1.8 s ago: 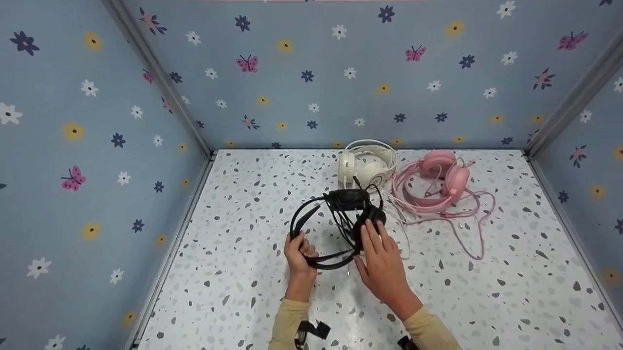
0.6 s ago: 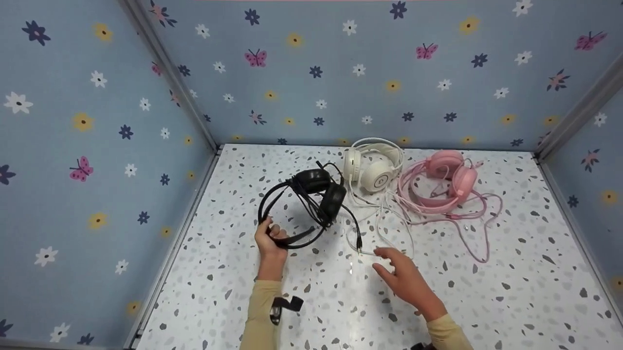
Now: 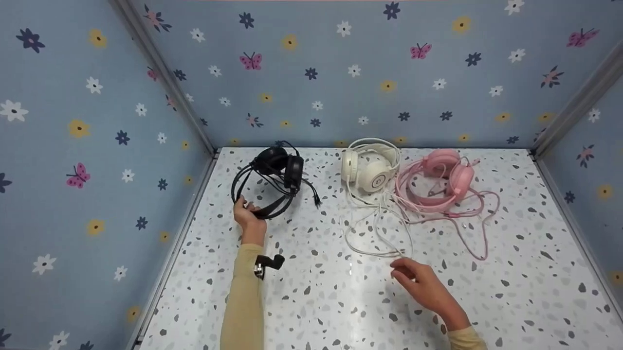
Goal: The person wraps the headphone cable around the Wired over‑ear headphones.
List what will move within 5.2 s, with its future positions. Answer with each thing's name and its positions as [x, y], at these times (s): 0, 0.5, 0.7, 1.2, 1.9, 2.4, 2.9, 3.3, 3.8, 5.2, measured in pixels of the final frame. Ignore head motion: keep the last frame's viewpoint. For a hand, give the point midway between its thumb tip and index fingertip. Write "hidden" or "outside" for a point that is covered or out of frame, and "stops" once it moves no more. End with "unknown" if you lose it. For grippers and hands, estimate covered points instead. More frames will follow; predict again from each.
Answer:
white over-ear headphones: [370, 167] [370, 167] [370, 167] [370, 167] [370, 167] [370, 167] [370, 167] [370, 167] [370, 167] [363, 180]
left hand: [237, 195] [239, 191] [238, 192] [250, 198] [308, 263] [330, 283] [338, 263] [329, 199] [333, 154] [336, 168]
right hand: [382, 265] [390, 275] [391, 278] [388, 282] [387, 288] [387, 292] [386, 292] [387, 293] stops

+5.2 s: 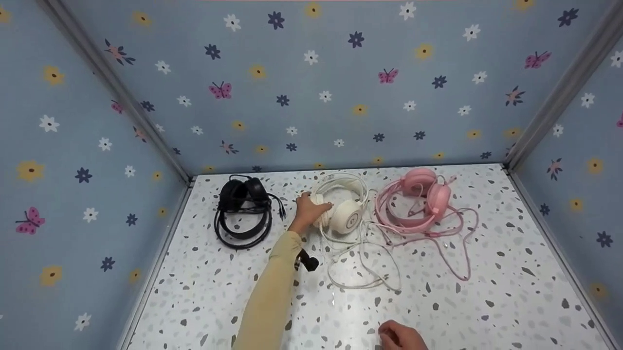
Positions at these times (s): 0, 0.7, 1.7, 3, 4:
white over-ear headphones: [340, 205] [330, 215] [361, 259] [380, 272] [397, 259]
left hand: [313, 193] [302, 207] [325, 248] [337, 255] [351, 265]
right hand: [371, 329] [369, 330] [392, 239] [411, 248] [446, 242]

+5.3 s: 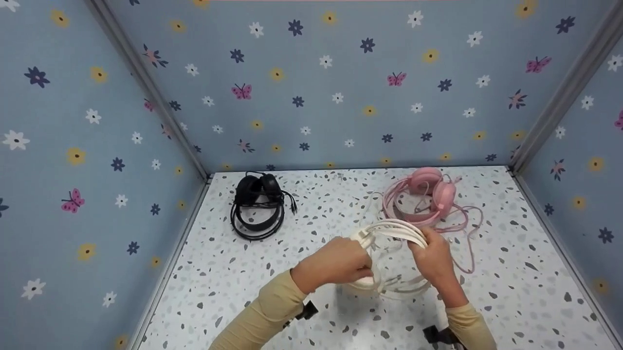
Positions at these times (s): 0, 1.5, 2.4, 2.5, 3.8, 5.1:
white over-ear headphones: [391, 259] [408, 258] [418, 236] [417, 238] [392, 239] [380, 274]
left hand: [359, 269] [343, 249] [294, 238] unknown
right hand: [403, 231] [429, 228] [450, 225] [452, 225] [414, 227] [401, 241]

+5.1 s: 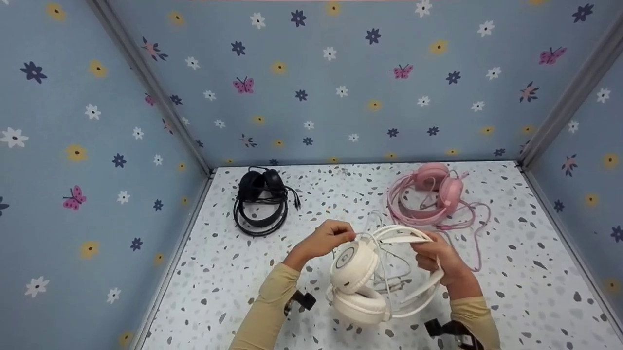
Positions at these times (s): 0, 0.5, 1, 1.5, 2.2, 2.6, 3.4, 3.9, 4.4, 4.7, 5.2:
white over-ear headphones: [385, 273] [398, 237] [431, 207] [436, 219] [405, 249] [397, 268] [394, 278] [396, 252] [404, 232] [419, 220] [423, 228]
left hand: [346, 236] [362, 252] [364, 297] [328, 279] [331, 255] [330, 226] [327, 206] [341, 227] unknown
right hand: [407, 240] [435, 216] [466, 205] [462, 209] [428, 224] [410, 233] [412, 237] [429, 226] [442, 217] [457, 215] [452, 220]

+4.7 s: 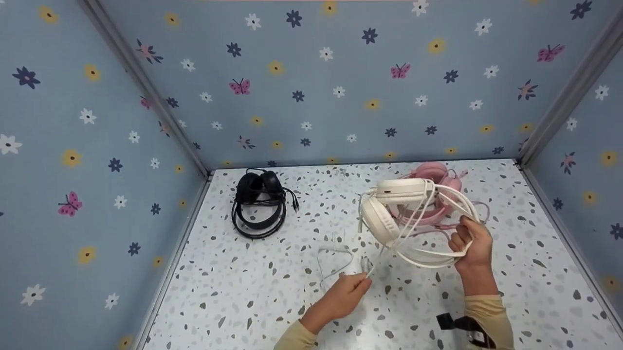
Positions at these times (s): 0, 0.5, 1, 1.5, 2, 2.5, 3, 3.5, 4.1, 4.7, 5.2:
white over-ear headphones: [418, 222] [421, 230] [406, 248] [393, 288] [389, 294] [392, 271] [400, 238] [431, 218] [399, 246] [383, 274] [382, 279]
left hand: [358, 281] [345, 295] [341, 284] [337, 259] [338, 236] [344, 243] [363, 269] [351, 288] [331, 252] [342, 235] [348, 234]
right hand: [455, 217] [450, 221] [431, 227] [403, 250] [405, 254] [428, 244] [440, 229] [461, 223] [426, 232] [405, 248] [409, 250]

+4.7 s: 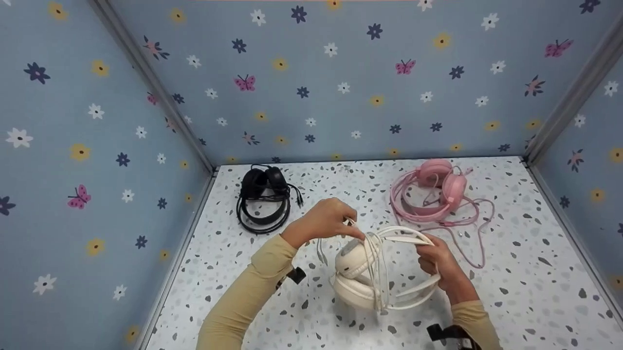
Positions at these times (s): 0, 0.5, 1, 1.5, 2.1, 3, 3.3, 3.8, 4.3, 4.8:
white over-ear headphones: [386, 269] [385, 274] [386, 270] [392, 240] [387, 239] [365, 244] [360, 244] [346, 240] [327, 203] [324, 196]
left hand: [346, 229] [352, 229] [363, 231] unknown
right hand: [409, 244] [412, 246] [416, 241] [427, 232] [421, 242] [383, 254] [382, 253] [378, 258] [383, 270] [388, 282]

